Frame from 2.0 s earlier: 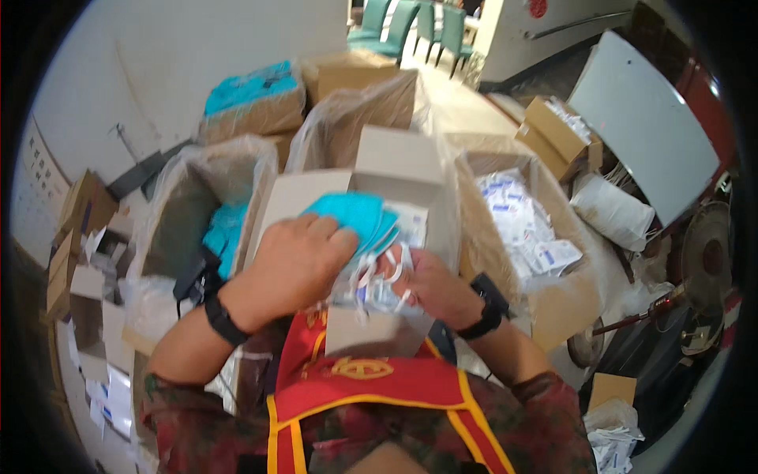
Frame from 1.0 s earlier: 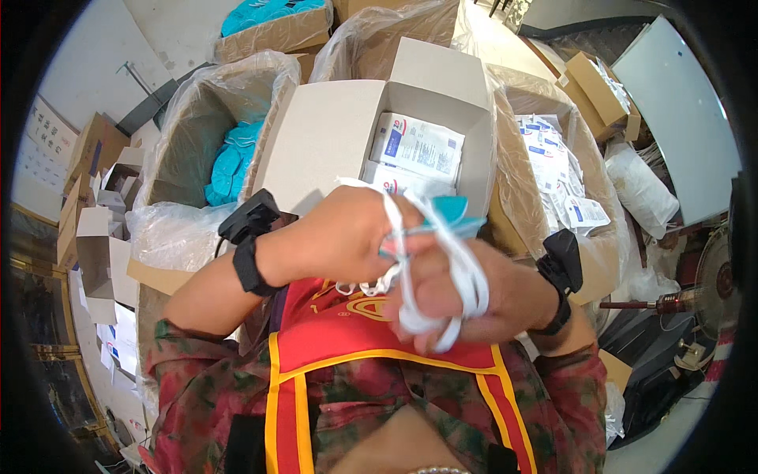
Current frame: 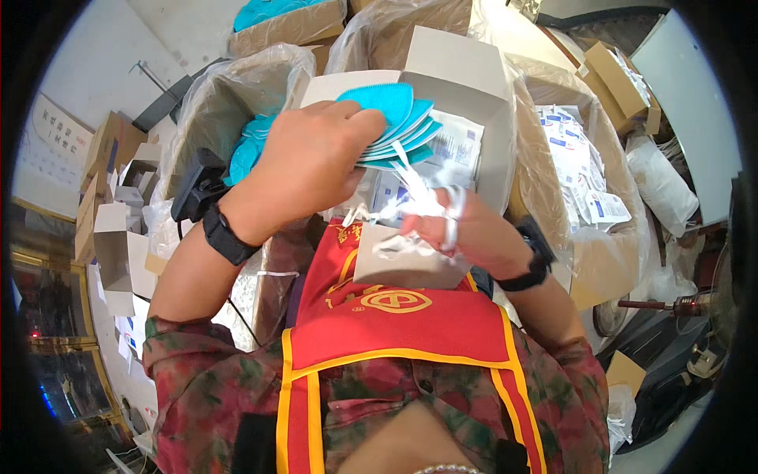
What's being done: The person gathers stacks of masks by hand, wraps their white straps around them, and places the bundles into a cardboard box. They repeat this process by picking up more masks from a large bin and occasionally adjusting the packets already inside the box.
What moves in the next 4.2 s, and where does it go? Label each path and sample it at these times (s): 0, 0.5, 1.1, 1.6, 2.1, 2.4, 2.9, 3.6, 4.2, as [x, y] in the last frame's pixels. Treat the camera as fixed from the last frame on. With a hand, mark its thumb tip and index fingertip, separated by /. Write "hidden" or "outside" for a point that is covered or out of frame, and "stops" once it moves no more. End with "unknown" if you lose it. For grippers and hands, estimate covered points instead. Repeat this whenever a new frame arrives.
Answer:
stack of teal masks: [385, 122] [415, 276] [251, 177] [406, 151] [418, 186] [418, 185] [351, 167] [381, 293] [380, 135]
bunch of white straps: [420, 211] [450, 336] [605, 228] [473, 191] [462, 176] [450, 186] [402, 240] [474, 333] [432, 205]
left hand: [354, 157]/[362, 135] [372, 314]/[375, 294] [245, 214]/[233, 201] [409, 185]/[390, 143] [391, 211]/[408, 212] [392, 226]/[394, 229] [339, 193]/[343, 185] [335, 326]/[349, 308] [357, 182]/[360, 175]
right hand: [411, 235]/[408, 223] [463, 389]/[456, 372] [606, 214]/[593, 214] [442, 191]/[427, 148] [435, 187]/[415, 149] [420, 183]/[402, 166] [401, 254]/[390, 244] [469, 393]/[457, 373] [430, 183]/[416, 175]

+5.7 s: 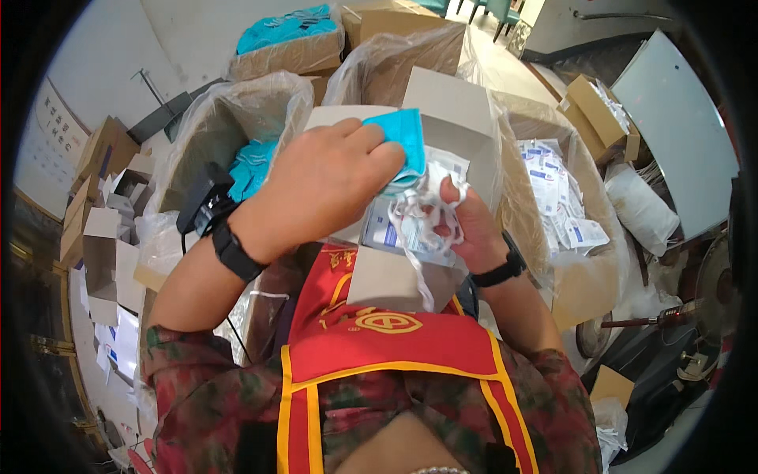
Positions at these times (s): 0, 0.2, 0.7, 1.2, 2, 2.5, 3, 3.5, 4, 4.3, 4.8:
stack of teal masks: [399, 142] [402, 143] [346, 198] [297, 250] [224, 175] hidden hidden hidden hidden hidden hidden
bunch of white straps: [420, 219] [403, 224] [441, 258] [530, 289] [464, 248] [391, 231] [225, 236] hidden hidden hidden hidden
open white cardboard box: [424, 196] [424, 196] [424, 196] [424, 196] [424, 196] [424, 196] [424, 196] [424, 196] [421, 196] [422, 191] [414, 208]
left hand: [365, 177]/[378, 166] [372, 178]/[389, 163] [410, 265]/[423, 242] [268, 273]/[281, 264] [265, 155]/[243, 147] [390, 251]/[390, 202] [210, 225]/[210, 210] [188, 317]/[170, 293] [348, 234]/[351, 218] [396, 272]/[401, 245] [382, 280]/[379, 277]
right hand: [444, 178]/[422, 180] [413, 206]/[383, 215] [416, 296]/[412, 256] [587, 339]/[540, 312] [460, 241]/[453, 237] [387, 238]/[377, 229] [387, 270]/[368, 256] [431, 228]/[416, 232] [410, 266]/[405, 249] [409, 271]/[413, 260] [424, 283]/[428, 277]

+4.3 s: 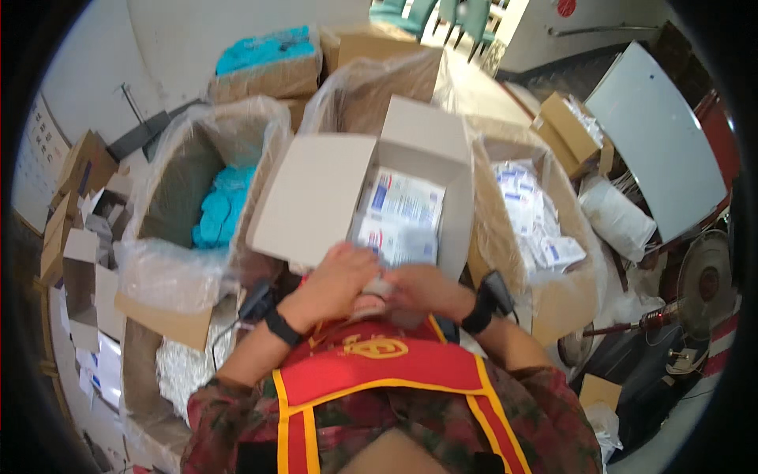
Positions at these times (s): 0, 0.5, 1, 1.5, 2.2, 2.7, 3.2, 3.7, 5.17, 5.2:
open white cardboard box: [400, 219] [390, 238] [393, 235] [397, 232] [400, 233] [404, 227] stops
plastic-lined carton of white wrappers: [533, 222] [533, 222] [532, 219] [521, 223] [513, 234] stops
left hand: [377, 302]/[381, 275] [363, 309]/[360, 306] [368, 307]/[369, 302] [385, 304]/[385, 300] [395, 316]/[401, 302] [383, 197]/[375, 197] [372, 185]/[361, 185] [376, 188]/[366, 188] [329, 150]/[335, 141] [314, 150]/[323, 135]
right hand: [390, 298]/[393, 287] [405, 311]/[408, 305] [502, 258]/[514, 241] [478, 263]/[482, 255] [472, 270]/[477, 253] [419, 258]/[405, 235] [348, 312]/[326, 279] [342, 315]/[329, 280] [343, 288]/[325, 266] [351, 281]/[335, 260]

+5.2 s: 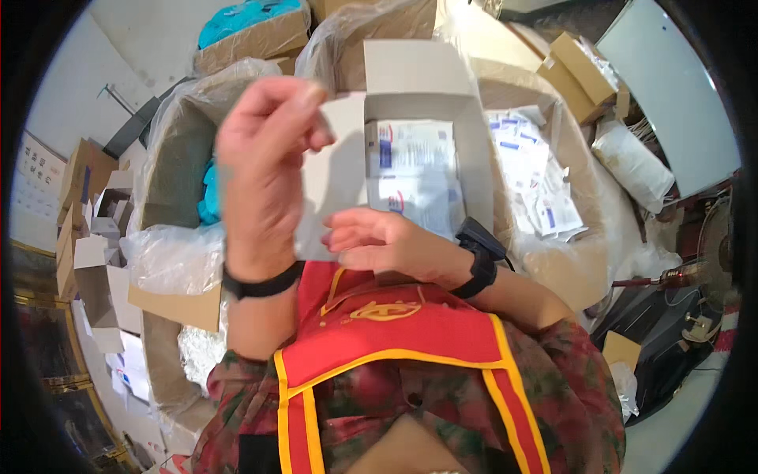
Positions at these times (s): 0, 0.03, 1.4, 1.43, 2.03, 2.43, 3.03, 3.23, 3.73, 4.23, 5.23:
white printed mask packet: [415, 201] [415, 201] [415, 201] [415, 201] [415, 201] [415, 201] [408, 217] [409, 217] [429, 225] [444, 217] [420, 235]
left hand: [301, 98]/[309, 87] [278, 101]/[290, 81] unknown
right hand: [347, 256]/[327, 232] [356, 247]/[338, 223] [368, 262]/[358, 260] [368, 262]/[357, 259] [371, 257]/[362, 259] [420, 193]/[415, 193] [400, 205]/[396, 185] [397, 207]/[395, 189] [432, 209]/[431, 199] [406, 225]/[411, 224] [425, 218]/[435, 210]

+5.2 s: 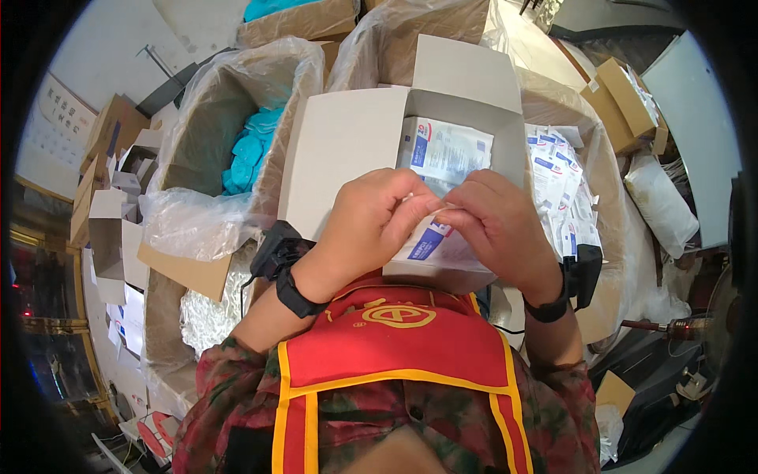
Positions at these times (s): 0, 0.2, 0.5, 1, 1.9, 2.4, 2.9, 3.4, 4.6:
white printed mask packet: [441, 237] [444, 215] [433, 249] [443, 260] [445, 263] [600, 207] hidden hidden hidden
teal folded mask: hidden hidden [445, 251] [421, 239] [386, 222] [397, 135] [445, 158] [422, 158] [355, 264]
white printed mask packet: [449, 148] [449, 148] [449, 148] [449, 148] [449, 148] [449, 148] hidden hidden [447, 169]
left hand: [432, 206]/[425, 205] [422, 183]/[416, 196] [366, 132]/[357, 147] [410, 270]/[440, 229] [395, 239]/[387, 209] [380, 136]/[356, 119] [396, 157]/[403, 140] [355, 103]/[391, 110] [332, 171]/[336, 216]
right hand: [448, 221]/[461, 214] [441, 239]/[455, 231] [456, 318]/[450, 303] [473, 238]/[475, 226] [510, 274]/[515, 263] [616, 234]/[626, 231] [485, 170]/[488, 156] [479, 165]/[481, 143] [439, 160]/[440, 142]

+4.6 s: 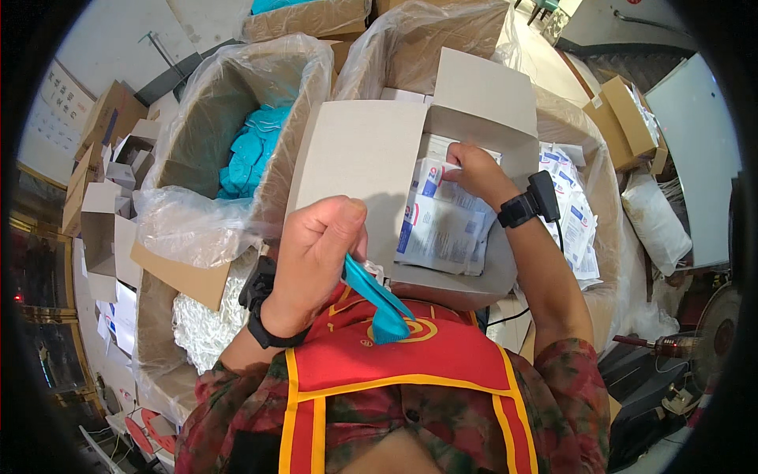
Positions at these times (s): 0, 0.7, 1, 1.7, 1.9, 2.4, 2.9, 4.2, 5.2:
teal folded mask: [377, 299] [364, 287] [394, 292] [406, 303] [414, 307] [424, 299] [431, 278] [360, 256] [357, 241]
white printed mask packet: [456, 187] [447, 230] [457, 243] [469, 261] [467, 260] [479, 239] [464, 224] [457, 234] [446, 239]
teal folded mask: hidden hidden hidden hidden hidden hidden hidden [446, 296] [439, 265]
left hand: [357, 201]/[356, 246] [407, 219]/[397, 170] [439, 232]/[437, 212] [452, 230]/[445, 226] [459, 228]/[452, 229] [453, 213]/[452, 217] [438, 179]/[429, 187] [389, 157]/[388, 170] [391, 150]/[391, 156]
right hand: [448, 178]/[451, 159] [453, 225]/[452, 196] [472, 240]/[469, 209] [464, 246]/[470, 232] [457, 249]/[469, 239] [472, 245]/[468, 239] [509, 216]/[514, 199] [460, 355]/[460, 353] [468, 344]/[470, 336]

